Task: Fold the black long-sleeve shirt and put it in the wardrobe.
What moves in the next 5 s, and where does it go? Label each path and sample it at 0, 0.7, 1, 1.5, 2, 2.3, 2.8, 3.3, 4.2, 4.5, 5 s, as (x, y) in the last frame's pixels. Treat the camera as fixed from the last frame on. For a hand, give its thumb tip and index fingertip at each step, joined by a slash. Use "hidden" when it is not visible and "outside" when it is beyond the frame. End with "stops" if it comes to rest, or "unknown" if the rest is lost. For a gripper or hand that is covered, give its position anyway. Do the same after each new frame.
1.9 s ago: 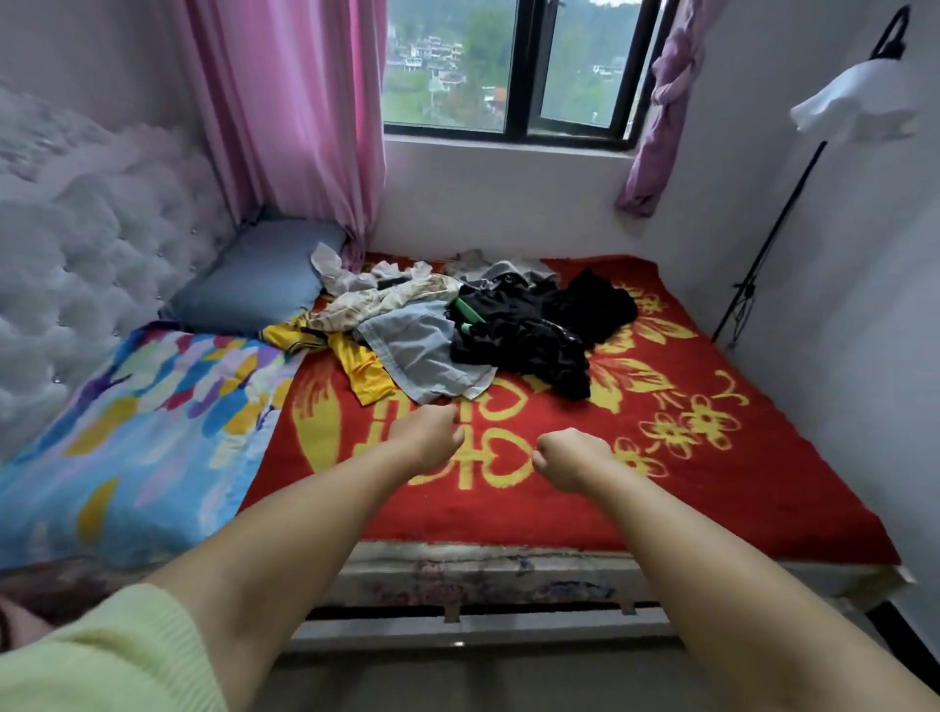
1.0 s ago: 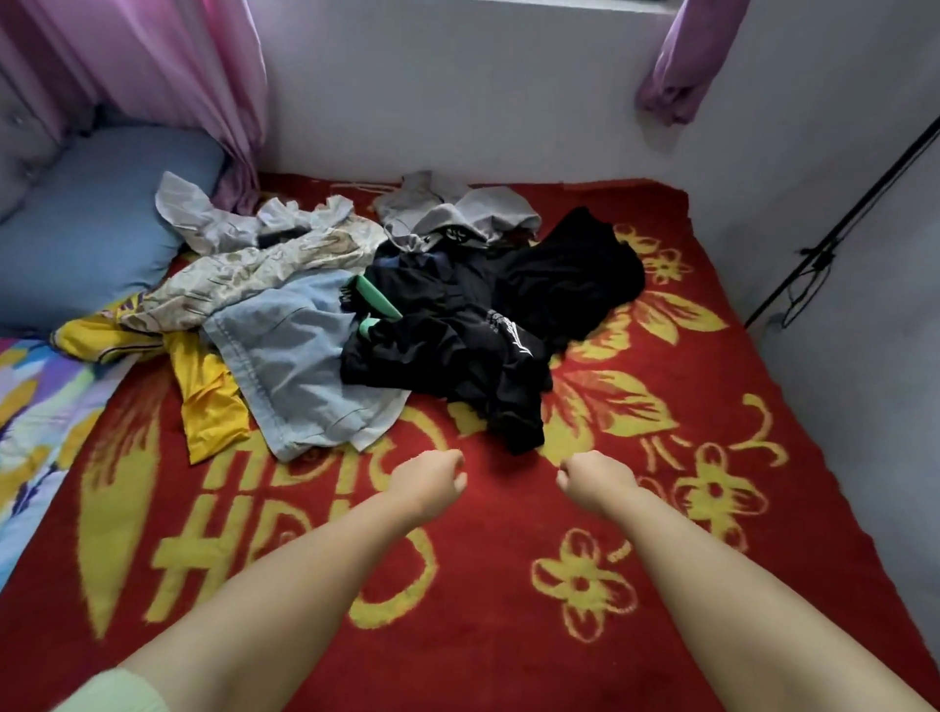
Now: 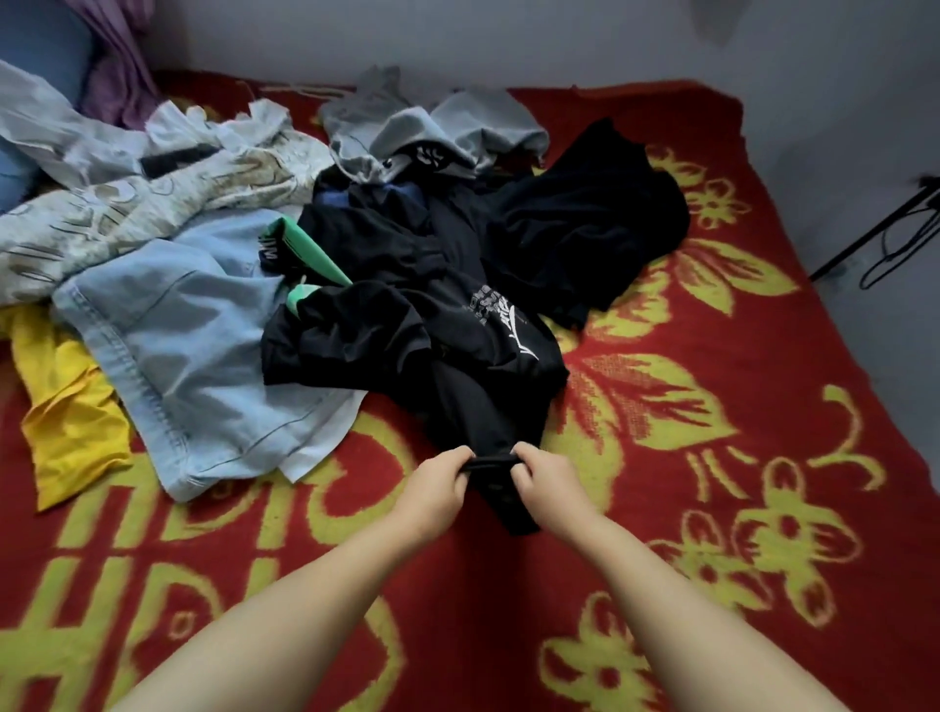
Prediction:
black long-sleeve printed shirt: (433, 345) (352, 575) (256, 572) (338, 547) (310, 321) (159, 519) (338, 392) (238, 436) (220, 440) (248, 366) (391, 397)
left hand: (461, 469)/(470, 475) outside/(59, 388) unknown
right hand: (518, 466)/(518, 476) (410, 506)/(399, 463) unknown

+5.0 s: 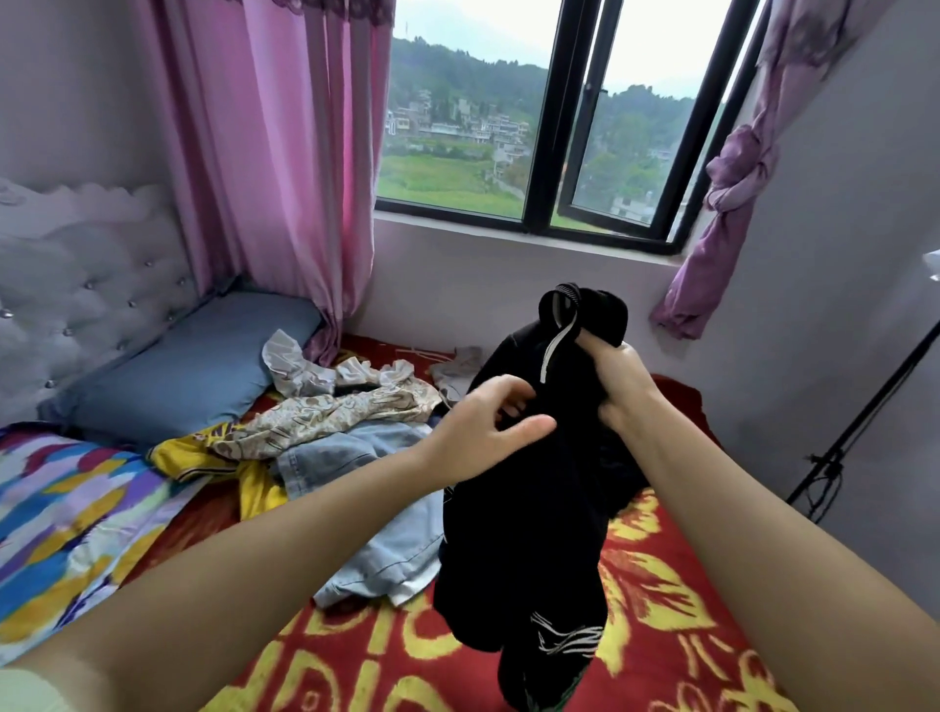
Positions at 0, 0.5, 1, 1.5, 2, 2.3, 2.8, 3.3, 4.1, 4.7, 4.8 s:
black long-sleeve printed shirt: (529, 506) (522, 479) (447, 518) (524, 491) (532, 483) (500, 478) (491, 469) (496, 465) (487, 475) stops
left hand: (548, 416)/(535, 398) (480, 329)/(478, 343) (503, 309)/(525, 293) (459, 378)/(457, 392) (395, 307)/(418, 306) (391, 296)/(404, 300) (406, 251)/(391, 279) (377, 272)/(390, 285) (500, 253)/(508, 274) (523, 292)/(526, 274) (528, 279)/(531, 276)
right hand: (566, 324)/(557, 334) (601, 352)/(614, 345) (517, 323)/(511, 330) (609, 269)/(596, 267) (577, 365)/(589, 301) (614, 356)/(602, 325) (644, 321)/(629, 333) (643, 281)/(625, 297) (492, 236)/(479, 284) (550, 289)/(523, 271) (554, 315)/(538, 293)

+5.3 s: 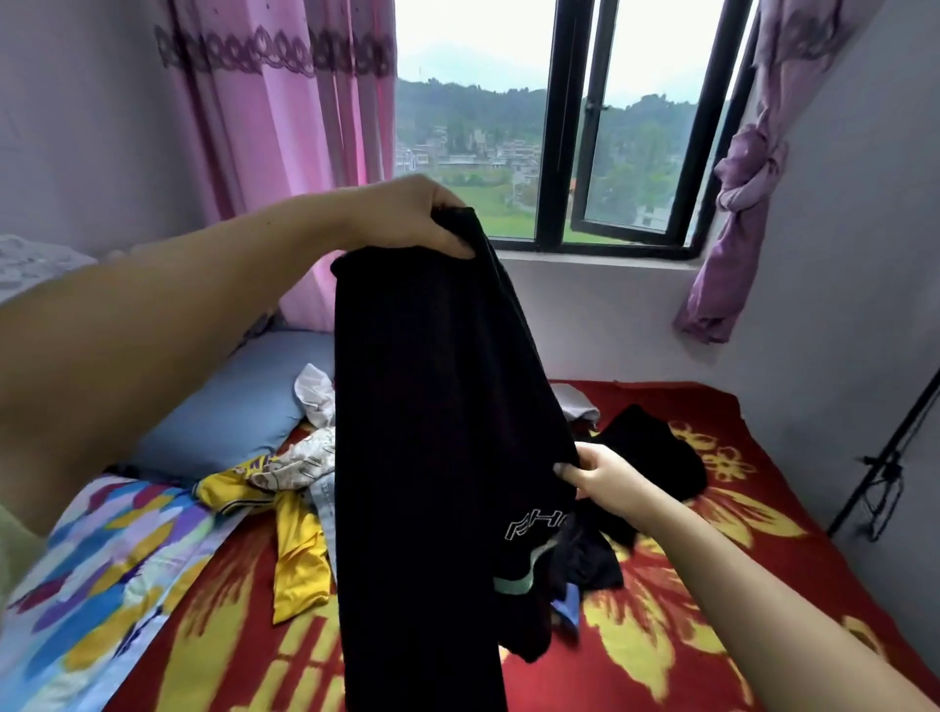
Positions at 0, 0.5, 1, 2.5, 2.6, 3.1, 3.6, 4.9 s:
black long-sleeve printed shirt: (441, 470) (562, 458) (588, 546) outside outside outside outside outside
left hand: (472, 252)/(474, 250) (513, 273)/(512, 273) (444, 477)/(464, 474) outside outside outside outside outside
right hand: (555, 468)/(542, 469) (721, 401)/(709, 399) (707, 568)/(696, 558) (643, 675)/(643, 684) (677, 667)/(683, 682) outside (667, 696)/(657, 681) (554, 586)/(553, 586)

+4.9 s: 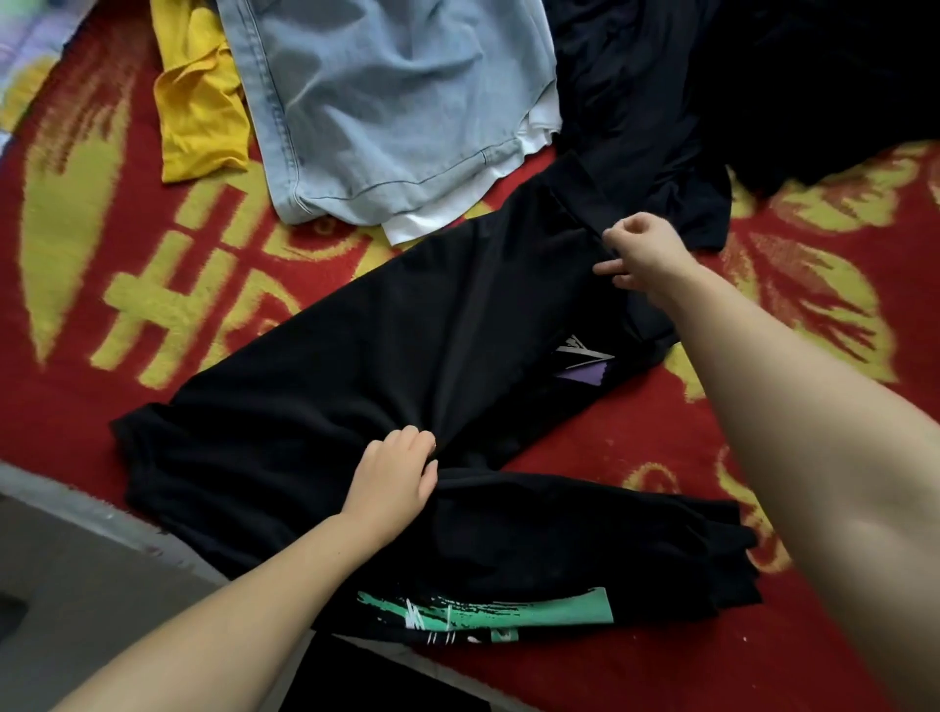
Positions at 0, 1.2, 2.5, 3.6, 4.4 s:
black long-sleeve printed shirt: (419, 404) (432, 412) (434, 421) (422, 383) (473, 347)
left hand: (433, 464)/(426, 459) (451, 506)/(448, 496) (373, 602)/(436, 559) (221, 424)/(227, 406) (389, 320)/(406, 271)
right hand: (609, 232)/(608, 231) (727, 252)/(724, 243) (713, 516)/(714, 517) (302, 544)/(281, 468) (463, 431)/(519, 418)

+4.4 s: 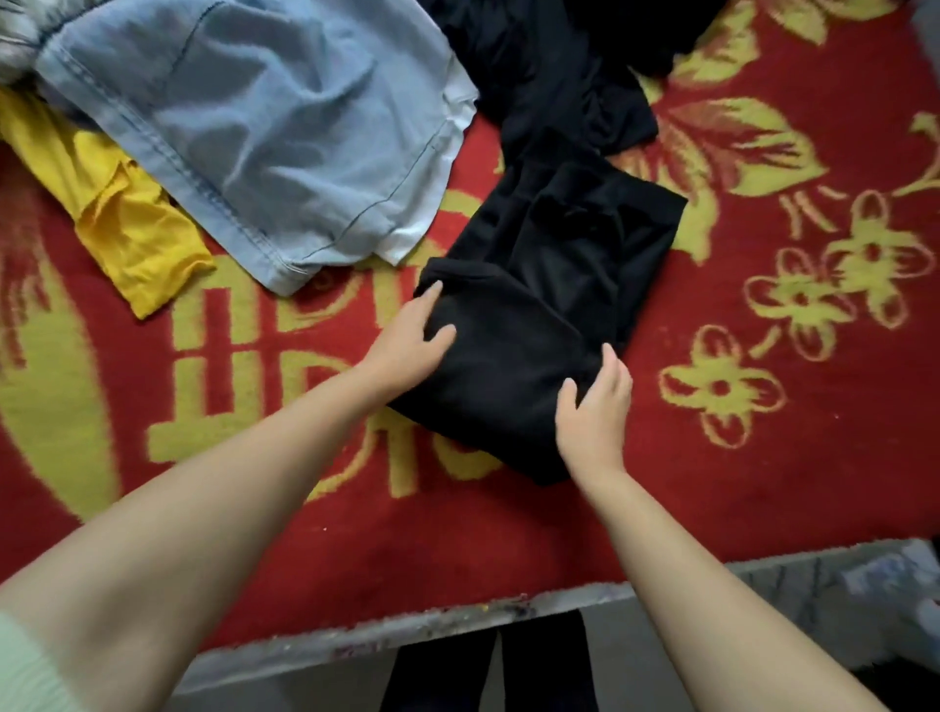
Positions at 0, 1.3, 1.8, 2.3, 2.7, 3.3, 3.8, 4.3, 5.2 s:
black long-sleeve printed shirt: (536, 308) (543, 387) (542, 386) (536, 386) (541, 387) (539, 388) (555, 350) (289, 529) outside
left hand: (453, 324)/(439, 277) (466, 300)/(457, 318) (455, 308)/(433, 298) (485, 376)/(478, 336) (537, 425)/(534, 377) (467, 474)/(512, 405) (468, 380)/(523, 329) (177, 669)/(209, 506) unknown
right hand: (566, 382)/(603, 346) (628, 316)/(642, 298) (597, 350)/(610, 312) (583, 372)/(595, 333) (551, 400)/(561, 357) (580, 478)/(576, 400) (639, 403)/(585, 335) (464, 442)/(305, 434) unknown

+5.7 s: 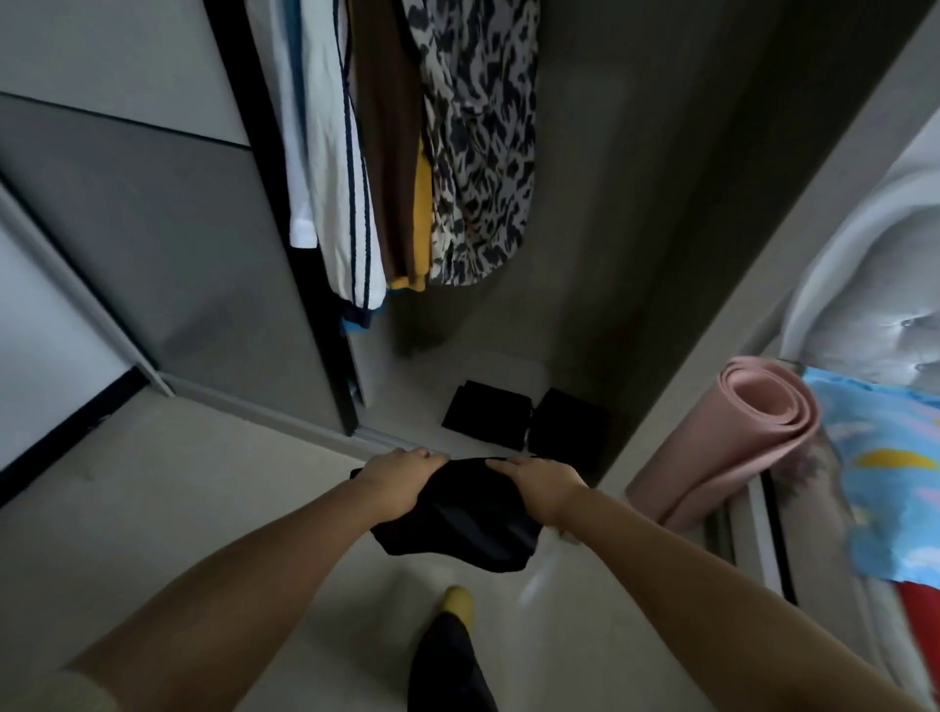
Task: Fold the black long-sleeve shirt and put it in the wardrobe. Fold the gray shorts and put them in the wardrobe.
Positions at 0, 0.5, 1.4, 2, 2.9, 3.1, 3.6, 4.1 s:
black long-sleeve printed shirt: (463, 512) (455, 405) (470, 406) (483, 405) (481, 373) (481, 373) (481, 373) hidden
left hand: (423, 480)/(451, 455) (428, 383)/(457, 373) (462, 381)/(477, 385) (457, 414)/(480, 404) (490, 387)/(495, 378) (500, 353)/(504, 347) (544, 294)/(556, 293) (617, 354)/(638, 361)
right hand: (515, 493)/(482, 453) (496, 408)/(479, 379) (502, 405)/(500, 394) (505, 430)/(500, 407) (495, 396)/(510, 382) (506, 365)/(522, 359) (569, 343)/(600, 329) (626, 447)/(680, 447)

